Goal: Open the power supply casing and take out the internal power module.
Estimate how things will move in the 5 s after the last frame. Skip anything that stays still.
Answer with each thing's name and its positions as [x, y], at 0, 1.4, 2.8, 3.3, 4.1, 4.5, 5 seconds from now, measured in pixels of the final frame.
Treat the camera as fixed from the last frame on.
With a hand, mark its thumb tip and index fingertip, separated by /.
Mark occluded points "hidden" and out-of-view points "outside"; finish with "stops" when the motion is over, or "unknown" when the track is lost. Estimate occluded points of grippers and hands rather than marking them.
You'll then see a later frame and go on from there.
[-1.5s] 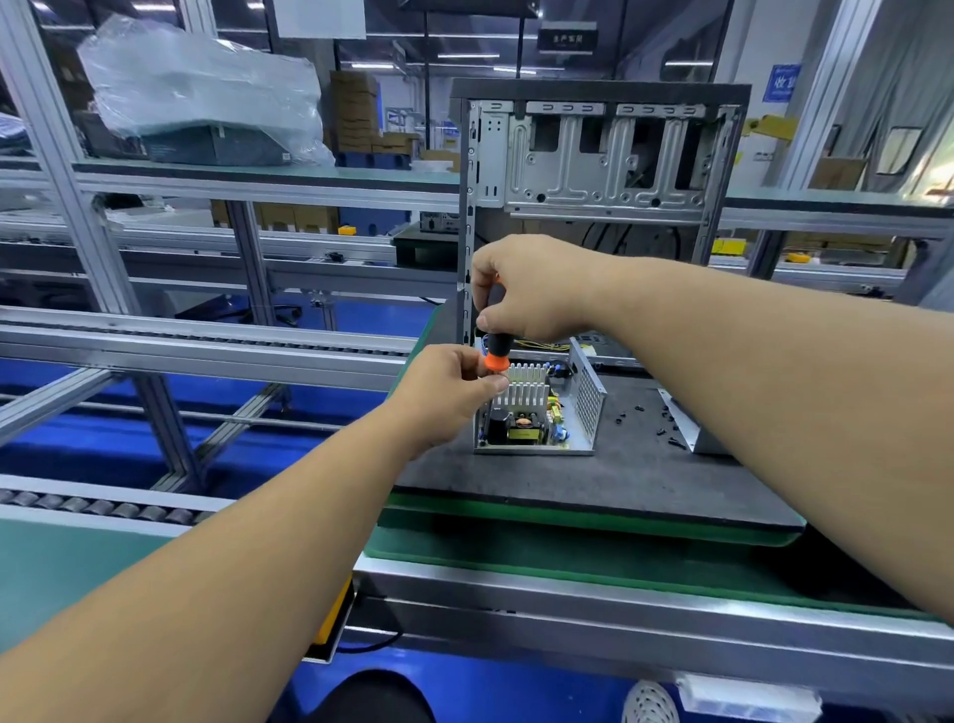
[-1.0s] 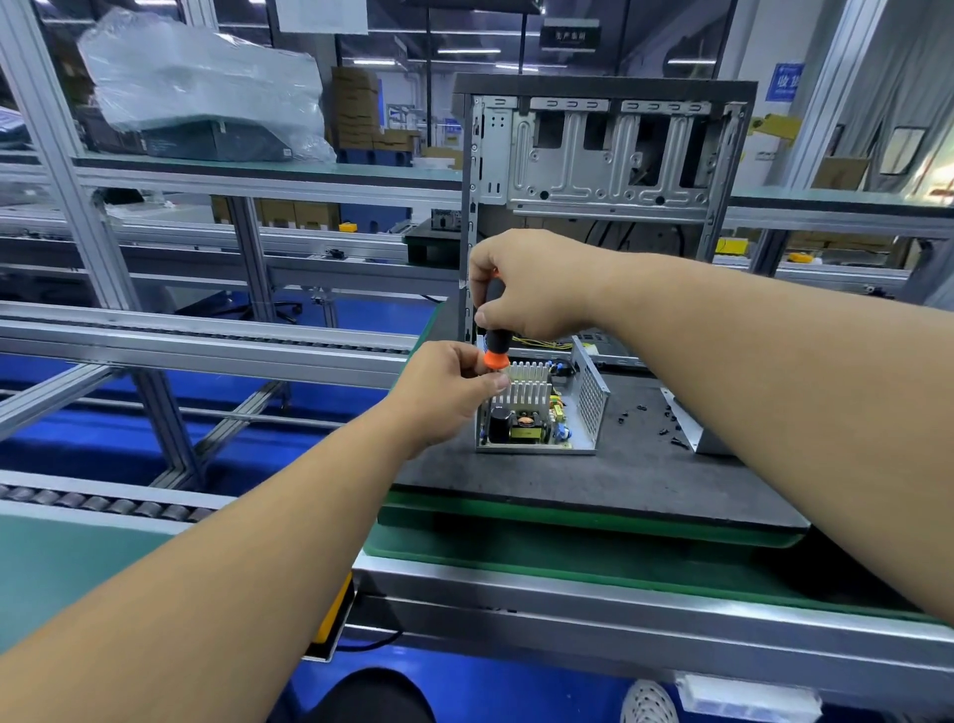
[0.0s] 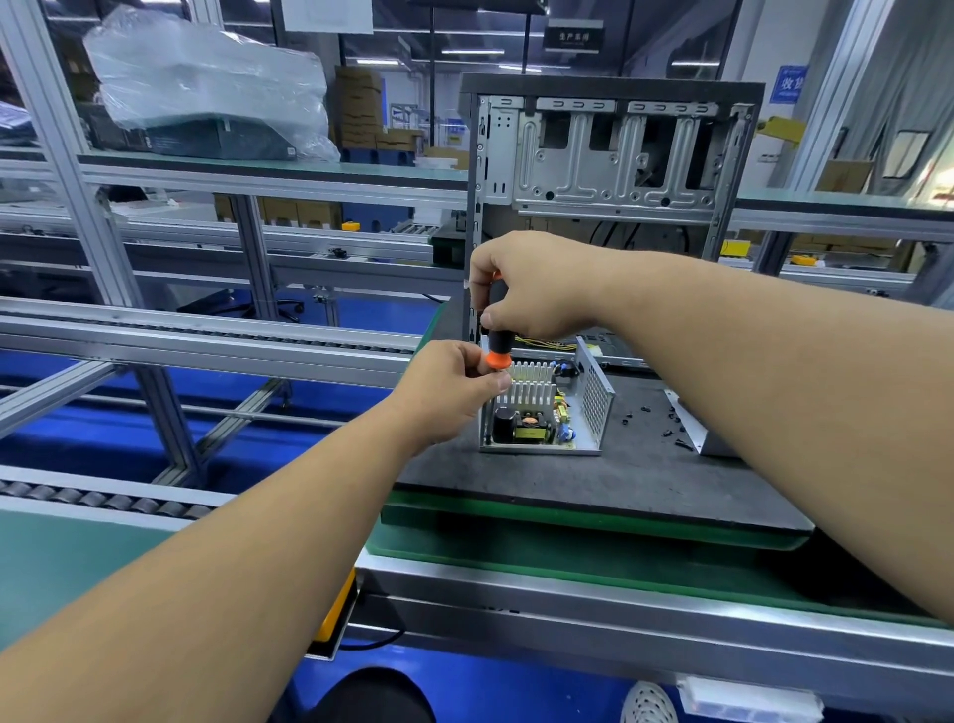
orange and black screwdriver: [499, 350] [623, 254] [842, 306] [837, 308] [752, 263] [751, 256] [708, 248]
perforated metal power supply casing base: [549, 416] [549, 416] [549, 416] [549, 416] [536, 413] [543, 421] [511, 363]
power module circuit board with wires: [534, 411] [534, 411] hidden hidden [528, 410] [554, 411] [494, 383]
left hand: [508, 375]/[502, 384] [512, 380]/[527, 400] [652, 398]/[645, 396] [657, 412]/[642, 415] [452, 375]/[497, 370] [524, 432]/[474, 387] [597, 374]/[576, 372]
right hand: [488, 316]/[480, 307] [627, 207]/[630, 199] [888, 283]/[897, 279] [884, 289]/[900, 282] [802, 243]/[821, 239] [803, 229]/[826, 224] [756, 220]/[776, 218]

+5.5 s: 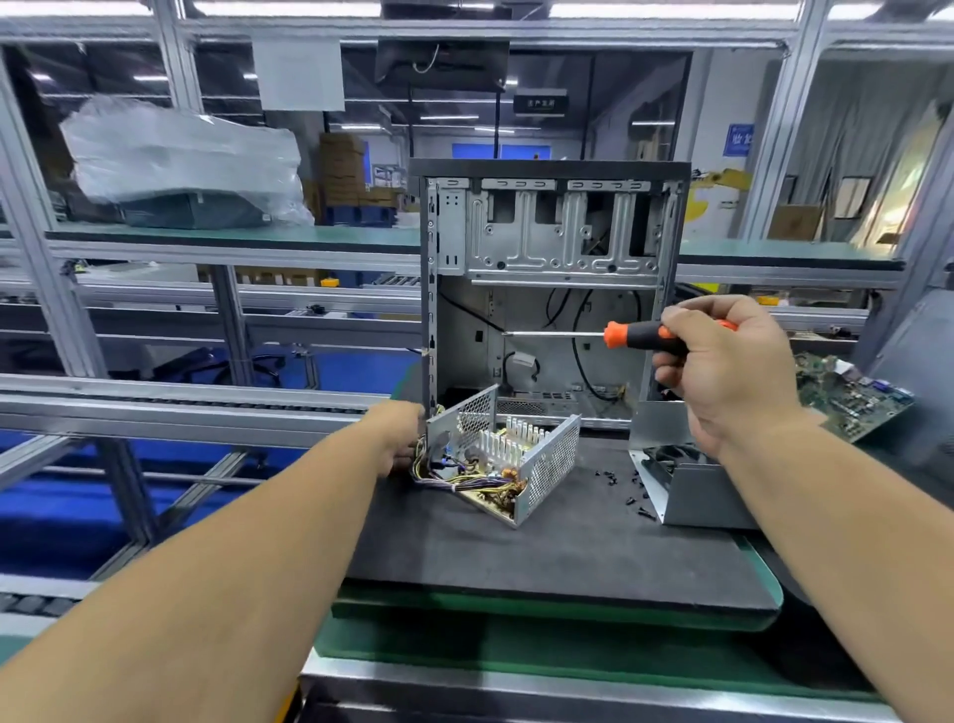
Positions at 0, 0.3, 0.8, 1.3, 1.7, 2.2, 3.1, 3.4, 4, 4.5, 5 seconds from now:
orange and black screwdriver: [628, 335] [615, 342] [609, 358] [558, 364] [536, 384] [496, 429] [497, 434] [485, 433] [480, 431] [473, 433] [471, 428]
perforated metal power supply casing base: [499, 462] [503, 465] [509, 468] [511, 468] [499, 472] [504, 483] stops
power module circuit board with wires: [492, 471] [496, 472] [497, 477] [502, 472] [500, 483] [517, 491] stops
left hand: [419, 423]/[422, 431] [432, 429]/[452, 437] [447, 427]/[434, 445] [440, 405]/[398, 401] [423, 446]/[414, 456] [389, 433]/[364, 486] [448, 453]/[468, 462] [442, 454]/[462, 478] [436, 463]/[468, 482] [444, 479]/[467, 487] [488, 457]/[468, 474]
right hand: [668, 310]/[683, 311] [655, 318]/[668, 319] [647, 334]/[660, 333] [575, 329]/[590, 311] [545, 346]/[557, 326] [488, 390]/[485, 375] [494, 395]/[491, 381] [480, 395]/[476, 381] [472, 392]/[468, 378] [462, 387]/[465, 380] [435, 375]/[450, 373]

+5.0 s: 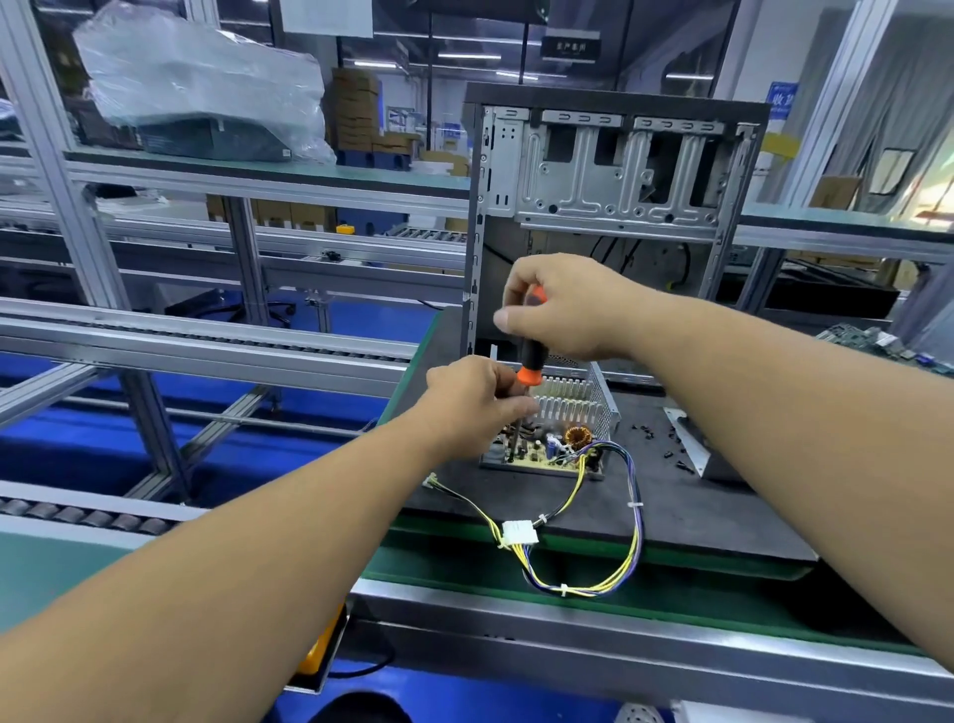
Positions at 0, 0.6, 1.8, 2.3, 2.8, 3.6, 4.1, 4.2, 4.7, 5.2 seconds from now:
orange and black screwdriver: [531, 368] [520, 376] [528, 373] [538, 372] [600, 323] [797, 334] [718, 314] [680, 307] [623, 360] [606, 393]
left hand: [539, 401]/[518, 416] [558, 416]/[518, 408] [538, 403]/[517, 419] [554, 404]/[521, 414] [578, 428]/[555, 392] [655, 430]/[642, 414] [651, 373]/[652, 366] [635, 370]/[633, 372] [618, 410]/[600, 414] [610, 430]/[597, 434]
right hand: [498, 313]/[512, 312] [500, 317]/[516, 316] [520, 324]/[511, 321] [537, 334]/[523, 320] [601, 286]/[590, 273] [818, 303]/[826, 288] [732, 277]/[733, 259] [689, 265]/[687, 246] [616, 318]/[611, 302] [599, 353]/[596, 347]

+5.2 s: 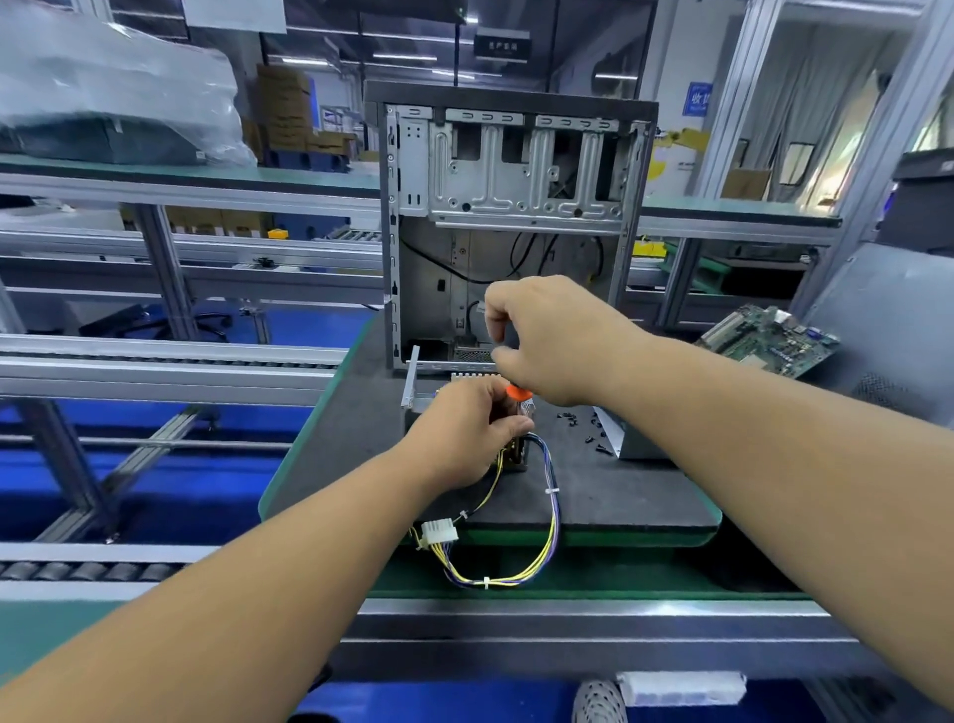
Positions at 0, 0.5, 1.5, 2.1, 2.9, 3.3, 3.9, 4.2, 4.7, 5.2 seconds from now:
orange and black screwdriver: [516, 385] [521, 380] [525, 370] [524, 371] [513, 375] [522, 372] [526, 384] [527, 382] [516, 381] [505, 305]
left hand: [526, 420]/[513, 425] [530, 415]/[516, 421] [535, 402]/[531, 403] [540, 406]/[504, 402] [550, 416]/[519, 407] [521, 422]/[510, 410] [513, 417]/[519, 424] [521, 414]/[518, 425] [536, 420]/[516, 423] [515, 430]/[516, 398]
right hand: [502, 347]/[499, 341] [498, 336]/[513, 327] [535, 330]/[501, 334] [498, 339]/[500, 327] [489, 363]/[490, 330] [504, 350]/[500, 320] [504, 364]/[509, 334] [478, 341]/[514, 323] [497, 352]/[496, 328] [507, 281]/[507, 259]

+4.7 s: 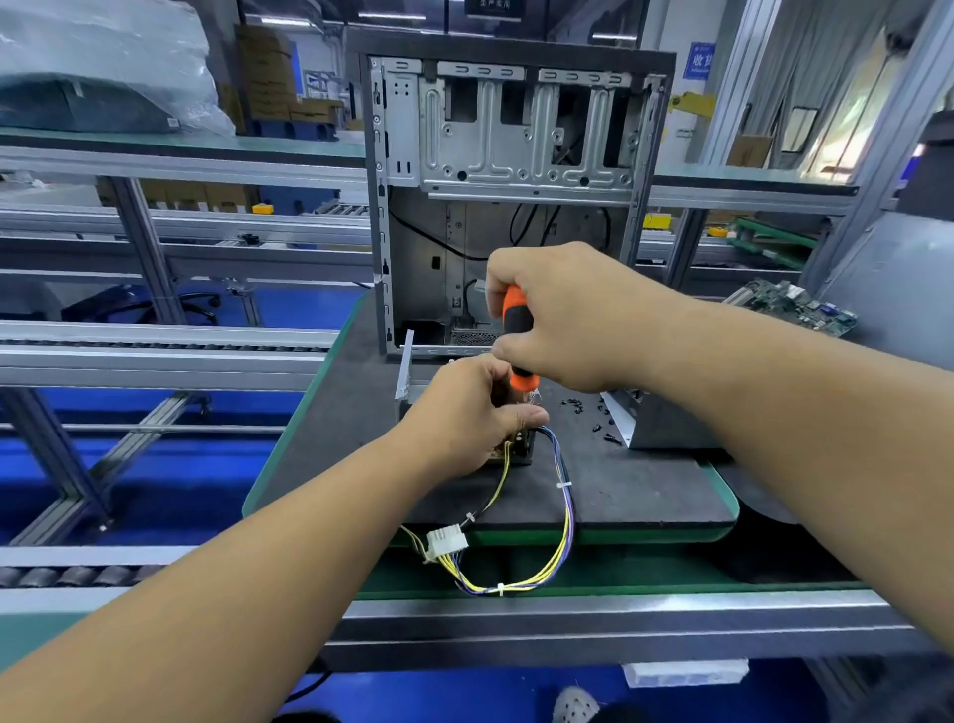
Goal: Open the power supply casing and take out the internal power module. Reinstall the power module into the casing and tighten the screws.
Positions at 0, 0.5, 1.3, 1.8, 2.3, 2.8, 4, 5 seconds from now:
orange and black screwdriver: [523, 373] [446, 224] [706, 250] [674, 340] [556, 388] [539, 418] stops
perforated metal power supply casing base: [467, 413] [467, 413] [467, 413] [467, 413] [465, 407] [460, 409] [397, 436] [382, 416]
power module circuit board with wires: [505, 450] [505, 450] [505, 450] [505, 450] [505, 450] [463, 417] [374, 358] [376, 189]
left hand: [543, 412]/[521, 415] [520, 423]/[521, 387] [563, 372]/[565, 358] [520, 291]/[521, 298] [420, 388]/[409, 333] [396, 391]/[396, 323] [323, 371]/[339, 349] [306, 392]/[310, 334]
right hand: [501, 340]/[500, 314] [513, 260]/[512, 234] [705, 296]/[741, 288] [620, 426]/[605, 398] [565, 428]/[544, 401] [469, 409]/[470, 364] [399, 368]/[394, 310] [402, 218]/[426, 153]

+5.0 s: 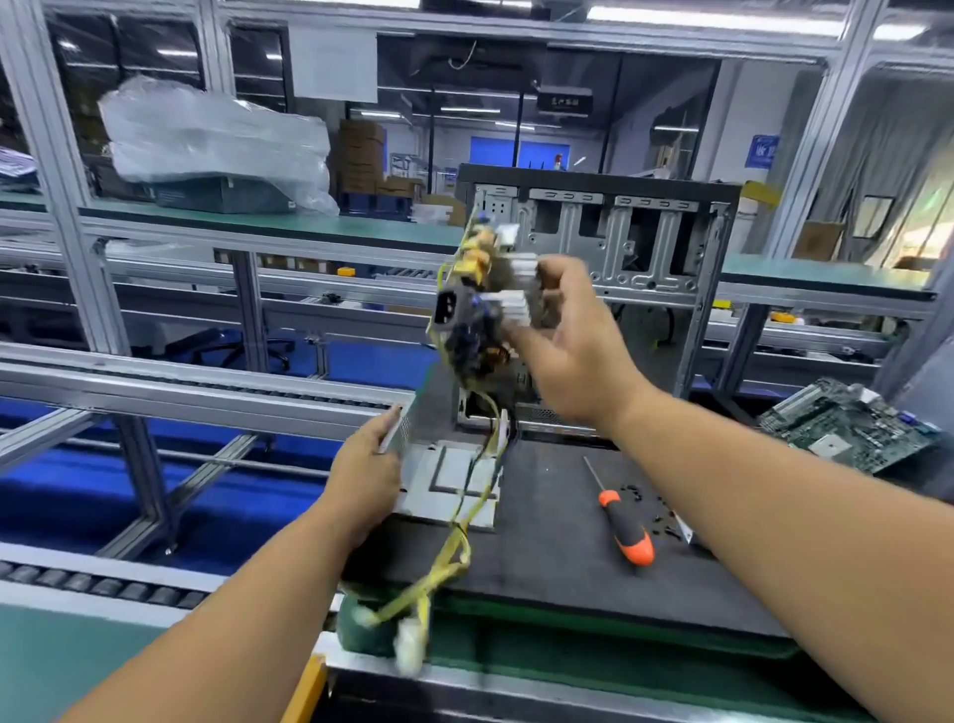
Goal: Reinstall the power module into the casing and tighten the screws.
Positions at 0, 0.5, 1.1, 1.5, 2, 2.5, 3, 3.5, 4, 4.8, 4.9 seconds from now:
orange and black screwdriver: [614, 507] [614, 507] [614, 507] [614, 507] [614, 507] [640, 525] [763, 480] [728, 488] [736, 489] [741, 534] [765, 540]
power module circuit board with wires: [484, 306] [558, 307] [578, 444] [560, 450] [547, 469] [560, 484] [562, 487] [556, 490] [558, 489] [574, 497] [574, 497]
left hand: [393, 456]/[401, 405] [565, 534]/[497, 443] [402, 313]/[416, 295] [426, 278]/[439, 260] [465, 302]/[489, 292] [520, 341]/[495, 293] [494, 366]/[479, 330] [478, 376]/[466, 349] [499, 356]/[501, 349] [453, 506]/[470, 487] [440, 514]/[457, 500]
right hand: [500, 326]/[523, 277] [560, 293]/[555, 315] [575, 419]/[574, 445] [561, 423]/[570, 454] [556, 443]/[558, 445] [616, 550]/[631, 508] [699, 514]/[700, 489] [666, 531]/[658, 481] [670, 530]/[661, 478] [694, 515]/[683, 475] [705, 521]/[705, 479]

